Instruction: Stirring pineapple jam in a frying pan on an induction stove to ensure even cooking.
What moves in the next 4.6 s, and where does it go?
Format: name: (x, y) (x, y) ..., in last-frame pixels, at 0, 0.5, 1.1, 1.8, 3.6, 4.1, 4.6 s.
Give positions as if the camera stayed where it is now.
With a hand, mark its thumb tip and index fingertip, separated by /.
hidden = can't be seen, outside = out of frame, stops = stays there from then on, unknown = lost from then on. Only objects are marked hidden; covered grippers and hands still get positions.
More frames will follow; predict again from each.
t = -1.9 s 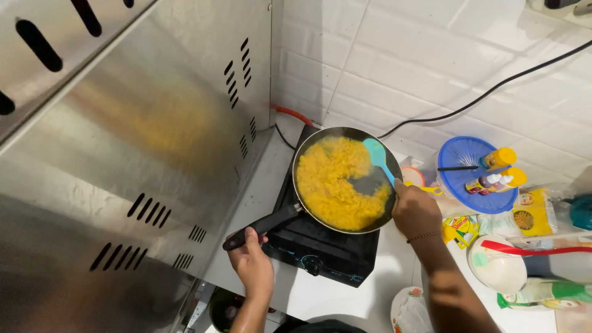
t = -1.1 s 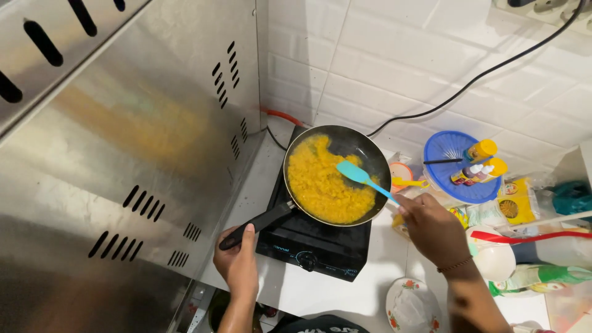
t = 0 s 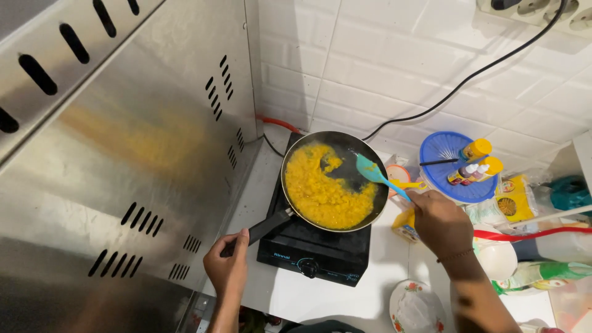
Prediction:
turquoise silicone spatula: (382, 179) (336, 146) (343, 197) (362, 179) (361, 201) (367, 204) (374, 204)
left hand: (244, 231)/(247, 237) (244, 230)/(248, 243) (246, 234)/(247, 237) (254, 240)/(250, 238) unknown
right hand: (416, 204)/(409, 193) (367, 157)/(358, 151) (403, 202)/(380, 198) (397, 195)/(382, 189) (391, 223)/(379, 212) (396, 226)/(383, 216) (397, 230)/(389, 215)

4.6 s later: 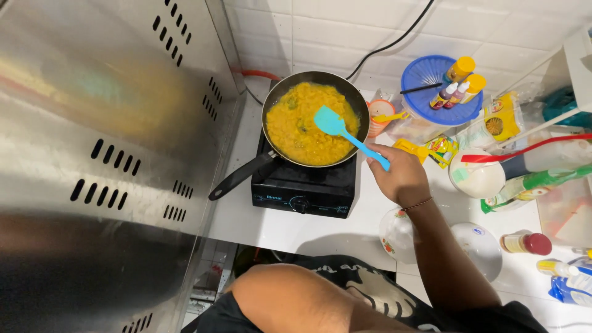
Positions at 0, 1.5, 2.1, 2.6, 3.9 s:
turquoise silicone spatula: (348, 136) (341, 126) (315, 144) (330, 157) (363, 134)
right hand: (370, 157)/(364, 145) (375, 153)/(364, 139) (356, 163)/(343, 152) (374, 164)/(360, 158) (403, 112)/(384, 112)

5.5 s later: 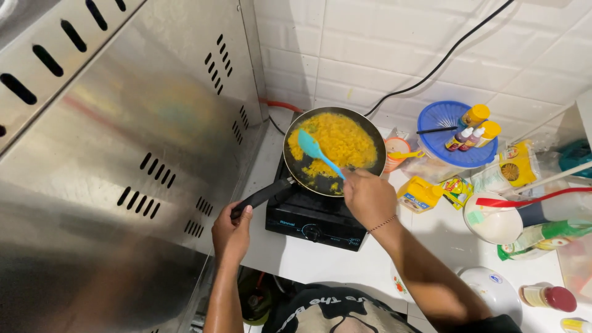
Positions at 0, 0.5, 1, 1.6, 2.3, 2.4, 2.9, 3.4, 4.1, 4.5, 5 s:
turquoise silicone spatula: (321, 155) (338, 151) (343, 153) (354, 160) (379, 129) (380, 132) (343, 165) (339, 166) (366, 153) (375, 153) (354, 170)
left hand: (250, 206)/(244, 205) (248, 209)/(243, 207) (247, 208)/(243, 205) (248, 209)/(243, 205) (248, 208)/(244, 205) (248, 208)/(244, 205) (248, 208)/(244, 204) (249, 207)/(244, 205) (269, 213)/(248, 195) (270, 209)/(248, 217) (272, 211)/(251, 218)
right hand: (345, 181)/(346, 181) (365, 174)/(358, 169) (378, 177)/(369, 171) (395, 171)/(383, 163) (410, 153)/(400, 146) (410, 158)/(401, 153) (379, 187)/(367, 174) (374, 183)/(361, 173) (396, 172)/(385, 167) (406, 173)/(398, 172) (390, 185)/(379, 180)

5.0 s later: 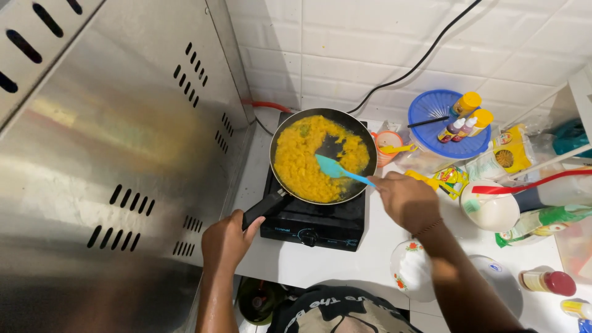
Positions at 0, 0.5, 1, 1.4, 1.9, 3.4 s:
turquoise silicone spatula: (344, 172) (336, 173) (343, 126) (321, 154) (345, 157) (352, 168)
left hand: (262, 221)/(241, 230) (262, 225)/(243, 224) (249, 233)/(243, 220) (250, 232)/(243, 217) (250, 232)/(243, 216) (248, 235)/(237, 219)
right hand: (381, 186)/(370, 181) (370, 190)/(364, 188) (377, 137)/(366, 138) (368, 157)/(351, 155) (386, 171)/(375, 162) (389, 187)/(377, 175)

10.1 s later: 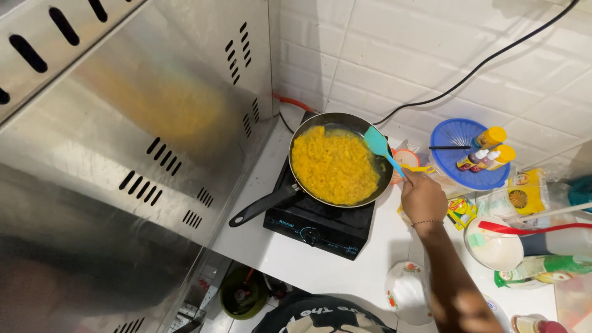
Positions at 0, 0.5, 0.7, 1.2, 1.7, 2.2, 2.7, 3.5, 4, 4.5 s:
turquoise silicone spatula: (387, 155) (382, 152) (384, 147) (349, 135) (333, 163) (364, 199) (371, 168) (383, 146) (353, 172) (367, 202)
right hand: (405, 179)/(400, 171) (422, 174)/(409, 163) (419, 160)/(408, 151) (379, 146)/(368, 140) (383, 168)/(365, 164) (418, 202)/(398, 198) (419, 185)/(402, 178) (421, 168)/(407, 159) (378, 199)/(369, 192) (416, 214)/(404, 213)

